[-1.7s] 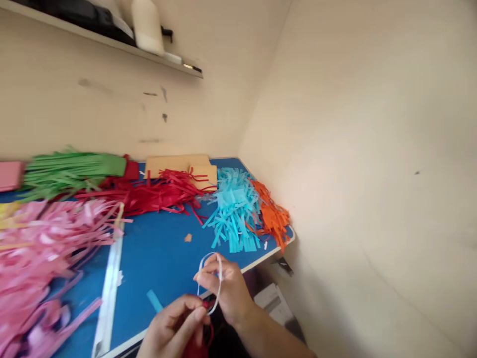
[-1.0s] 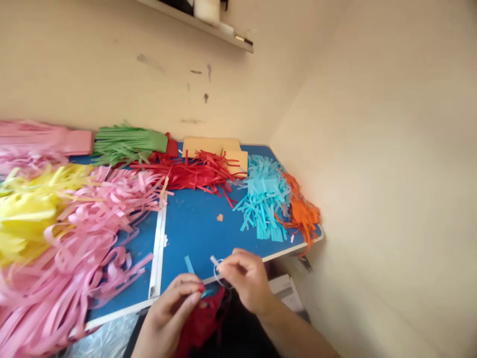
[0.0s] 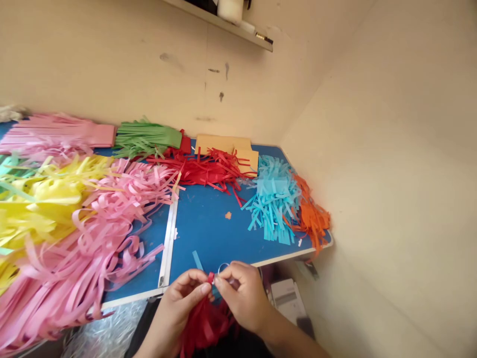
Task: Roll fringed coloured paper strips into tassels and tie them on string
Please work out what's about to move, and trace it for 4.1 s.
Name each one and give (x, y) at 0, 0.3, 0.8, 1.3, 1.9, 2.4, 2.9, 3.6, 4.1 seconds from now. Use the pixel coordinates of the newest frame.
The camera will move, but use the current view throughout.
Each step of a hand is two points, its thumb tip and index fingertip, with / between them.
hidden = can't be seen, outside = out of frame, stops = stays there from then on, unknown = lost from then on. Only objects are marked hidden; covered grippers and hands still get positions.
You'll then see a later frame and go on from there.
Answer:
white string: (221, 267) (225, 271) (226, 266) (226, 267) (228, 266) (266, 249) (303, 232) stops
red paper tassel: (204, 320) (205, 319) (208, 319) (204, 325) (203, 326) (224, 310) (202, 304) stops
left hand: (210, 283)/(204, 283) (211, 283)/(200, 285) (214, 290)/(209, 283) (215, 289)/(208, 285) (219, 289)/(209, 287) (223, 296)/(230, 294) unknown
right hand: (218, 280)/(219, 293) (219, 280)/(223, 298) (223, 275)/(221, 289) (222, 283)/(230, 303) (222, 291)/(226, 295) unknown

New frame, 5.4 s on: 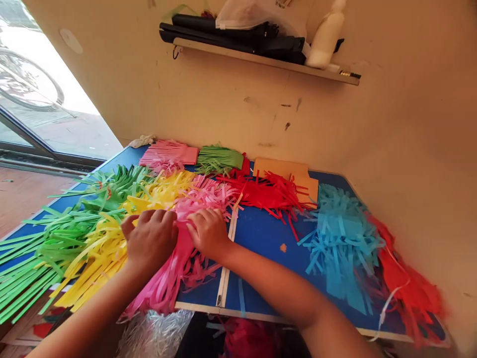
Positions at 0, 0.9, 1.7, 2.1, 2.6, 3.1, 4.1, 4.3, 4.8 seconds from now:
pink fringed paper sheet: (183, 224) (165, 216) (245, 244) (273, 250) (271, 256) (264, 253) (269, 255) (268, 254) (272, 253)
left hand: (174, 222)/(173, 221) (90, 202)/(88, 194) (225, 261)/(231, 254) (262, 269)/(268, 268) (256, 260)/(264, 256) (265, 300)/(276, 277) (261, 240)/(251, 246) (261, 241)/(251, 243) (264, 261)/(268, 256)
right hand: (184, 229)/(187, 225) (170, 279)/(183, 248) (257, 264)/(242, 261) (377, 252)/(354, 239) (283, 273)/(272, 262) (277, 279)/(268, 274) (283, 253)/(285, 260) (284, 253)/(286, 259) (290, 275)/(281, 260)

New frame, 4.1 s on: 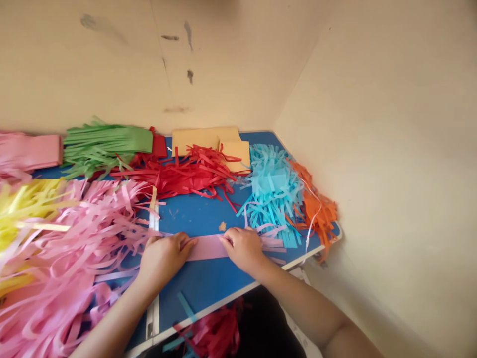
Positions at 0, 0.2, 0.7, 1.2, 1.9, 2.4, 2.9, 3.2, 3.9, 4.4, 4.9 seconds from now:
pink fringed paper sheet: (207, 248) (207, 246) (207, 245) (211, 242) (209, 239) (209, 238) (209, 237) (206, 243) stops
left hand: (193, 237)/(184, 248) (193, 238)/(185, 244) (198, 261)/(203, 252) (193, 251)/(197, 248) (197, 239)/(187, 249) (193, 241)/(198, 241) (196, 241)/(199, 242) (187, 252)/(196, 251) (189, 247)/(185, 252) (185, 246)/(203, 245) (196, 247)/(198, 249)
right hand: (222, 237)/(227, 242) (224, 236)/(228, 241) (231, 258)/(220, 247) (225, 247)/(227, 244) (228, 235)/(235, 240) (229, 235)/(227, 232) (216, 238)/(219, 235) (221, 239)/(225, 241) (225, 230)/(229, 233) (227, 228)/(228, 231) (213, 237)/(216, 237)

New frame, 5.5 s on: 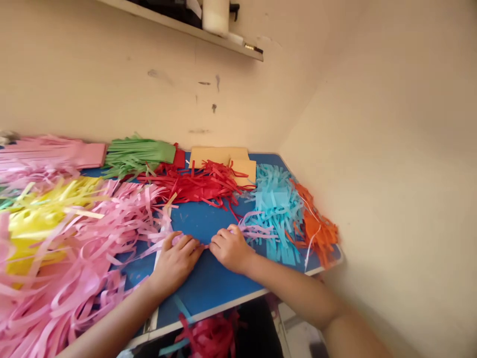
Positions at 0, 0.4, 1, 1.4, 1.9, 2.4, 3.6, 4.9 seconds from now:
pink fringed paper sheet: (206, 246) (210, 250) (214, 246) (212, 247) (205, 326) (203, 319) (213, 326) (170, 314)
left hand: (200, 248)/(204, 249) (190, 259)/(192, 258) (195, 251)/(204, 250) (205, 247)/(206, 253) (181, 323)/(207, 308) (184, 304)/(194, 300) (196, 309)/(200, 307) (181, 278)/(183, 280)
right hand: (213, 245)/(216, 248) (225, 244)/(227, 246) (224, 242)/(223, 243) (218, 243)/(221, 246) (207, 316)/(205, 312) (200, 300)/(202, 295) (202, 304)/(209, 299) (223, 204)/(221, 201)

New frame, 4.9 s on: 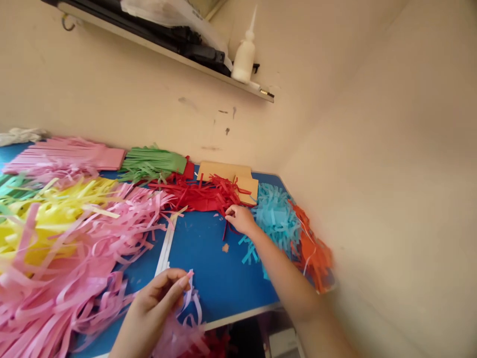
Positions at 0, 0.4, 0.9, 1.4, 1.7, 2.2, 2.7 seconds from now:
pink fringed paper sheet: (179, 316) (190, 329) (194, 330) (197, 332) (195, 325) (198, 327) (209, 316)
left hand: (192, 281)/(190, 286) (204, 284)/(201, 284) (211, 295)/(210, 296) (214, 299)/(214, 302) (213, 306)/(210, 290) (216, 308)/(213, 305) (216, 307)/(226, 307)
right hand: (227, 218)/(225, 214) (223, 256)/(219, 255) (215, 293)/(221, 282) (217, 296)/(220, 291) (220, 296)/(219, 293) (218, 300)/(218, 306) (223, 301)/(224, 307)

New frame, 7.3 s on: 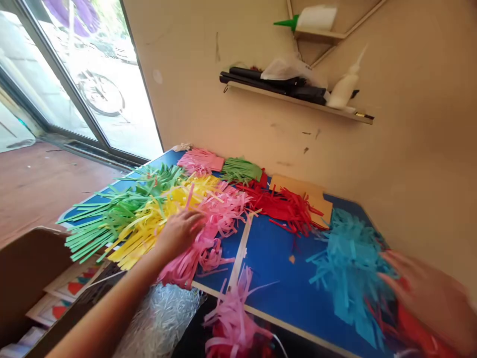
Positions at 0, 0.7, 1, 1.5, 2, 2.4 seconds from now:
yellow fringed paper sheet: hidden hidden (178, 198) (180, 194) (203, 188) (249, 208)
left hand: (203, 227)/(207, 227) (177, 192)/(178, 196) (175, 186)/(175, 189) (171, 171)/(169, 174) (202, 186)/(200, 158) (236, 219)/(253, 200)
right hand: (360, 271)/(352, 259) (265, 270)/(258, 266) (240, 248)/(236, 246) (186, 213)/(185, 199) (207, 171)/(197, 176) (274, 217)/(255, 211)

